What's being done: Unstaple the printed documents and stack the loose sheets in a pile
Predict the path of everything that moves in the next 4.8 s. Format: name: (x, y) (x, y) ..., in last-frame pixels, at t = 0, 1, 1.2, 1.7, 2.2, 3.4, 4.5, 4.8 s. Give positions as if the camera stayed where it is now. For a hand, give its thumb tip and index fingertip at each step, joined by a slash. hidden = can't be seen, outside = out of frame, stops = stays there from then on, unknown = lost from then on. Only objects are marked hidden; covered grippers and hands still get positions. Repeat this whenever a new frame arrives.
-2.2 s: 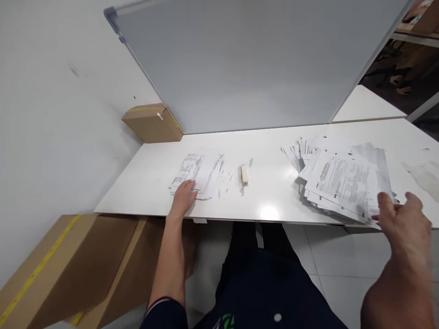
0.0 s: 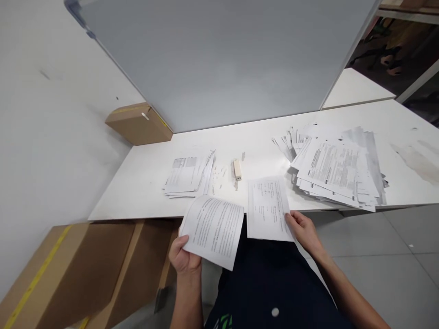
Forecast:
printed paper sheets with dense text: (214, 230) (254, 216) (250, 187) (244, 179) (240, 179) (263, 208) (262, 199) (267, 196)
left hand: (186, 232)/(189, 218) (240, 220)/(242, 215) (236, 201)/(236, 196) (231, 188)/(229, 182) (227, 188)/(227, 184) (241, 195)/(239, 206) (232, 186)/(236, 174) (232, 186)/(235, 173)
right hand: (286, 214)/(283, 218) (272, 217)/(267, 215) (271, 199)/(267, 197) (262, 185)/(260, 182) (261, 186)/(258, 183) (275, 200)/(278, 206) (272, 192)/(271, 195) (280, 191)/(281, 197)

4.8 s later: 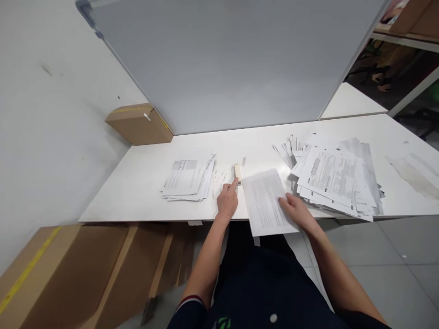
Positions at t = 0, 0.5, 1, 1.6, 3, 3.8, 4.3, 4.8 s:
printed paper sheets with dense text: (268, 202) (329, 175) stops
printed paper sheets with black marks: (184, 176) (184, 176) (183, 176) (226, 206) (252, 205) (247, 211) (252, 221) (243, 192)
left hand: (233, 191)/(236, 178) (205, 192)/(203, 186) (191, 192)/(193, 193) (203, 213)/(200, 215) (185, 190)/(188, 193) (221, 224)/(223, 227) (234, 230)/(235, 229) (226, 193)/(225, 191)
right hand: (281, 198)/(282, 203) (356, 172)/(369, 170) (260, 205)/(257, 200) (253, 206)/(241, 213) (262, 205)/(263, 207) (270, 213)/(262, 214) (267, 219)/(261, 215) (263, 190)/(258, 183)

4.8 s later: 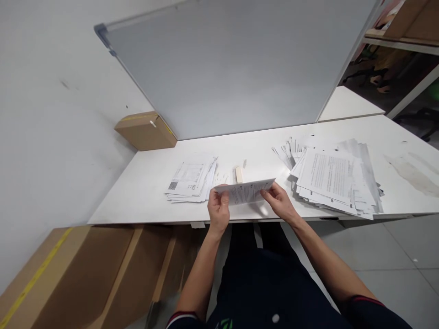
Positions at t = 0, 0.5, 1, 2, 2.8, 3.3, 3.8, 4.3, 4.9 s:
printed paper sheets with black marks: (244, 192) (241, 190) (246, 206) (259, 216) (262, 204) (261, 203) (312, 181) (328, 174) (328, 174)
left hand: (227, 192)/(226, 191) (225, 194)/(226, 189) (232, 210)/(235, 198) (235, 199)/(235, 198) (233, 189)/(238, 179) (232, 192)/(239, 181) (230, 192)/(232, 182) (192, 193)/(187, 188) (190, 194)/(192, 192)
right hand: (263, 190)/(258, 183) (259, 194)/(254, 189) (278, 196)/(267, 200) (273, 205)/(280, 212) (276, 200)/(280, 208) (276, 200)/(279, 208) (329, 184)/(335, 195) (311, 184)/(316, 178) (250, 206)/(247, 207)

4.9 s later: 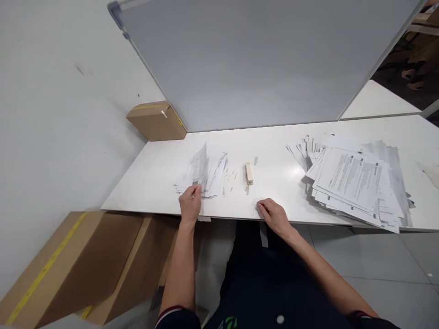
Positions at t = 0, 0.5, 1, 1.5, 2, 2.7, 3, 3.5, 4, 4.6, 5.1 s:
printed paper sheets with QR code: (195, 170) (243, 192) (246, 197) (245, 206) (257, 216) (249, 192) (252, 183) (251, 187) (252, 183) (253, 198) (276, 213)
left hand: (200, 188)/(201, 187) (255, 213)/(254, 215) (217, 203)/(219, 206) (212, 220)/(218, 218) (236, 235)/(235, 246) (240, 198)/(238, 190) (242, 191)/(240, 183) (240, 190)/(238, 183) (238, 191)/(225, 177) (242, 199)/(244, 196) (242, 188)/(242, 184)
right hand: (260, 206)/(257, 206) (263, 203)/(254, 209) (269, 205)/(262, 208) (272, 217)/(265, 213) (275, 227)/(264, 227) (277, 205)/(273, 203) (273, 189)/(270, 182) (271, 190)/(267, 183) (283, 182)/(275, 183) (283, 193)/(273, 195) (287, 210)/(282, 211)

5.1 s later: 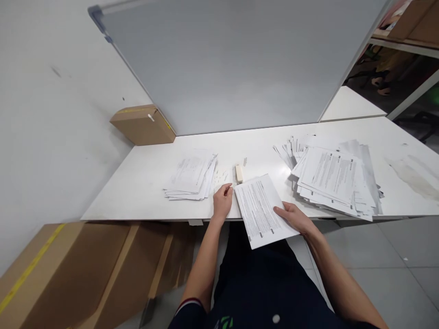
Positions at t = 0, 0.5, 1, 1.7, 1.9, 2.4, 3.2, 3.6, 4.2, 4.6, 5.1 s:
printed paper sheets with QR code: (265, 211) (263, 206) (270, 203) (327, 177) stops
printed paper sheets with table: (187, 175) (187, 175) (187, 175) (187, 175) (187, 175) (187, 175) (223, 191) (240, 199) (251, 191) (250, 193) (245, 192)
left hand: (231, 189)/(232, 186) (233, 190)/(239, 178) (233, 191)/(238, 178) (201, 191)/(195, 185) (200, 190)/(195, 185) (198, 189)/(194, 186) (238, 215)/(241, 217) (237, 213)/(234, 217) (196, 189)/(194, 189) (209, 193)/(212, 196) (261, 215)/(260, 211)
right hand: (275, 208)/(270, 209) (273, 205)/(269, 206) (281, 204)/(277, 205) (338, 182)/(350, 173) (282, 195)/(282, 187) (259, 201)/(255, 201) (253, 203)/(246, 203) (254, 207)/(255, 213) (264, 200)/(267, 207) (264, 201)/(267, 207) (262, 202)/(264, 204)

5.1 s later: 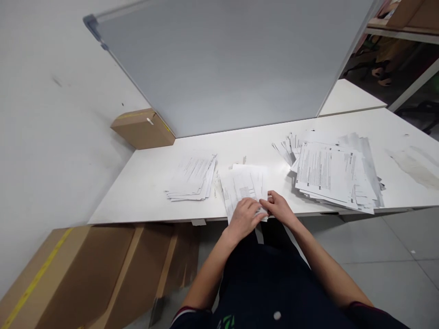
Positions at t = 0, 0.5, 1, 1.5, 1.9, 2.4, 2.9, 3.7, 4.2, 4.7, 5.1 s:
printed paper sheets with table: (244, 190) (240, 195) (239, 191) (238, 188) (243, 198) (248, 199) (252, 198) (263, 201) (263, 200) (323, 172) (326, 174)
left hand: (261, 212)/(260, 208) (222, 192)/(223, 186) (226, 192)/(223, 184) (228, 192)/(226, 186) (222, 201)/(218, 192) (233, 205)/(237, 200) (226, 198)/(227, 198) (232, 188)/(233, 177) (231, 191)/(239, 179) (229, 189)/(229, 179) (198, 190)/(193, 184)
right hand: (262, 199)/(265, 201) (262, 198)/(264, 203) (259, 192)/(255, 187) (256, 194)/(252, 186) (270, 192)/(263, 191) (282, 192)/(273, 197) (273, 199)/(276, 206) (277, 204)/(278, 210) (276, 203)/(276, 209) (336, 184)/(336, 188) (341, 183)/(351, 176)

